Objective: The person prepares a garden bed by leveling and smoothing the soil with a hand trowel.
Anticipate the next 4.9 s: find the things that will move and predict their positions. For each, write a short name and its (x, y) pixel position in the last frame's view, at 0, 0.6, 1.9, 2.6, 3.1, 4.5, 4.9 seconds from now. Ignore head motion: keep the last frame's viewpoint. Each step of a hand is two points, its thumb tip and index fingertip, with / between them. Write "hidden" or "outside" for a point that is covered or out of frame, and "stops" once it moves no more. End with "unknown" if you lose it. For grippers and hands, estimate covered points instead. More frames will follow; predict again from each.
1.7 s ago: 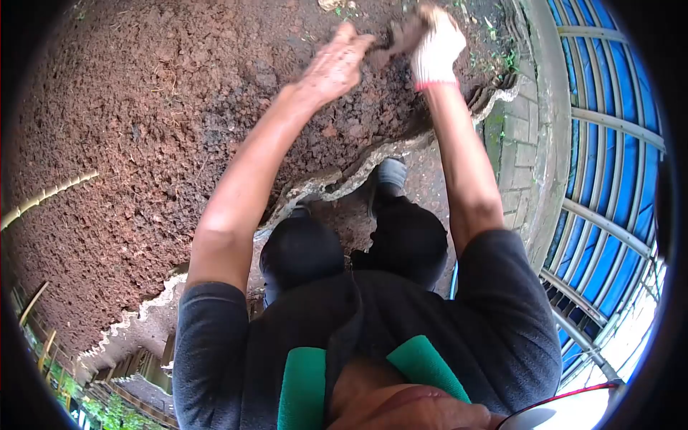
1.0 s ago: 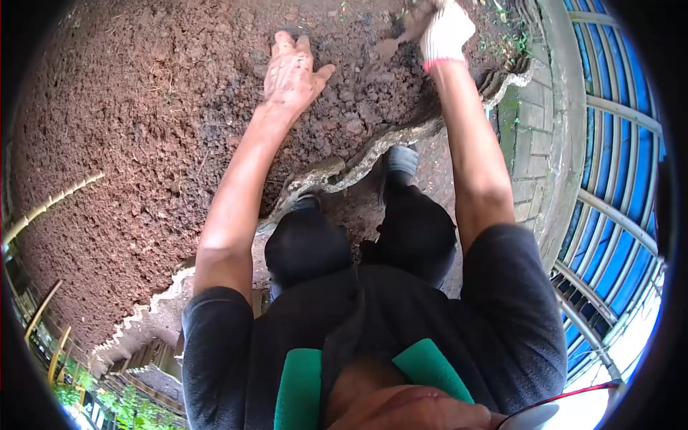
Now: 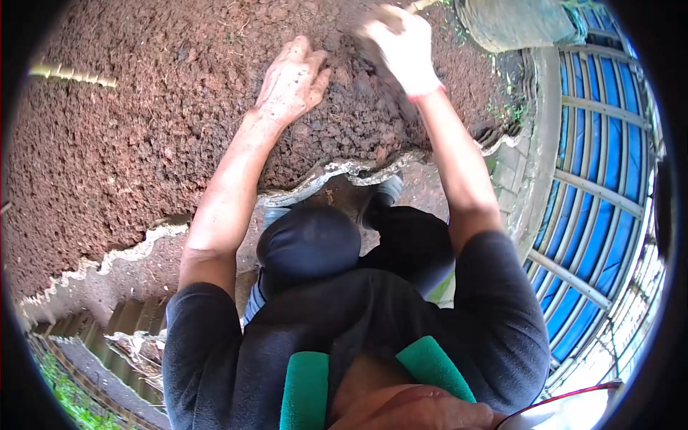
soil-covered hand trowel: (371, 48) hidden (381, 80) (354, 77) (324, 46) (382, 67) (309, 65)
left hand: (327, 71)/(323, 50) (320, 74)/(316, 62) (319, 77)/(302, 55) (275, 54)/(274, 41) (268, 44)/(269, 32) (275, 52)/(272, 50) (272, 52)/(269, 50)
right hand: (367, 22)/(371, 19) outside (374, 46)/(375, 45) (319, 13)/(328, 17) (311, 27)/(316, 25) (386, 21)/(383, 21) (307, 62)/(304, 54)

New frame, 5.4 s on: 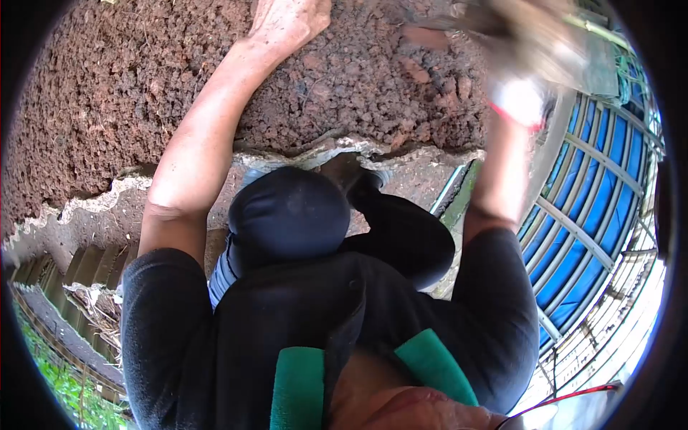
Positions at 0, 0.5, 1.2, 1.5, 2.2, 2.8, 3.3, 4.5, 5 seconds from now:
soil-covered hand trowel: (457, 24) (519, 84) (517, 175) (474, 141) (496, 103) hidden hidden (532, 138) (532, 142)
left hand: outside (345, 6)/outside (453, 144)/(448, 132) (467, 130)/(460, 120) (431, 56)/(423, 38) (424, 83)/(425, 63) (432, 52)/(433, 45) (416, 107)/(426, 100) (441, 102)/(441, 85)
right hand: outside (627, 148)/(624, 110) (542, 209)/(539, 194) (478, 188)/(475, 181) (531, 99)/(532, 92) (566, 82)/(561, 75) (535, 63)/(530, 59) (561, 124)/(559, 114) (559, 125)/(556, 121)

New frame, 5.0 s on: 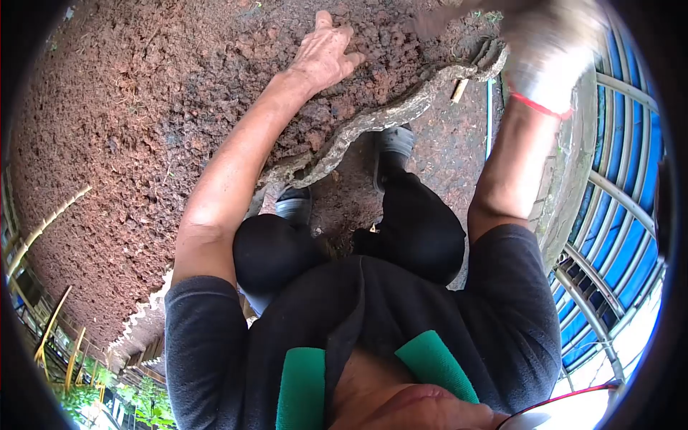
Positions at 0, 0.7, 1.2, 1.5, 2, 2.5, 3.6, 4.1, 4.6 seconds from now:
soil-covered hand trowel: (446, 16) (287, 18) (320, 53) outside hidden hidden hidden hidden hidden
left hand: (355, 53)/(347, 35) (214, 111)/(211, 91) (290, 122)/(260, 78) (314, 117)/(309, 77) (308, 32)/(295, 11) (300, 26)/(294, 32) (122, 93)/(104, 94) (154, 195)/(144, 190) (235, 178)/(227, 168)
right hand: outside outside outside (413, 6)/outside (392, 0)/outside (328, 25)/(339, 17) (108, 87)/(114, 103) (108, 119)/(106, 92) (321, 53)/(309, 45)

